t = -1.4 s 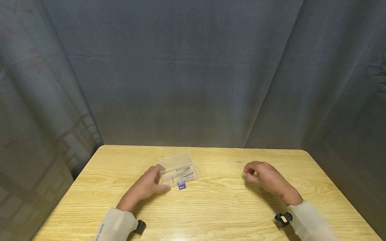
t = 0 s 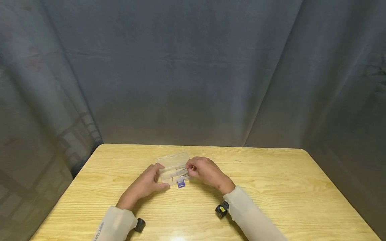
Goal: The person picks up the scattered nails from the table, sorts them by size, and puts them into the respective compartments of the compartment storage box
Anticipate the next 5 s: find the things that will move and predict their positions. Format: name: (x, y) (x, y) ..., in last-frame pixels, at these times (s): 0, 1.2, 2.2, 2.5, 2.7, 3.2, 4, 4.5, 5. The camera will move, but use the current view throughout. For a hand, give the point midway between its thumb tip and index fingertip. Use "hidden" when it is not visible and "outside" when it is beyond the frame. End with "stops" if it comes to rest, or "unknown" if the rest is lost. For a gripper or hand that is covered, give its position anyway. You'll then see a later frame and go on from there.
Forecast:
right hand: (189, 172) (183, 172) (214, 169) (226, 167) (232, 165) (244, 163) (244, 162) (247, 163) (245, 168)

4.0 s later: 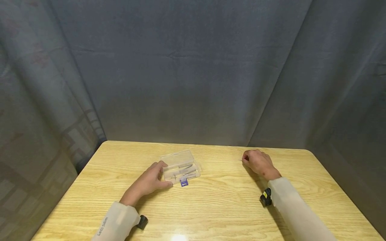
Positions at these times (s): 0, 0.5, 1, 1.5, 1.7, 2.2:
right hand: (248, 162) (251, 163) (248, 168) (249, 170) (249, 171) (243, 171)

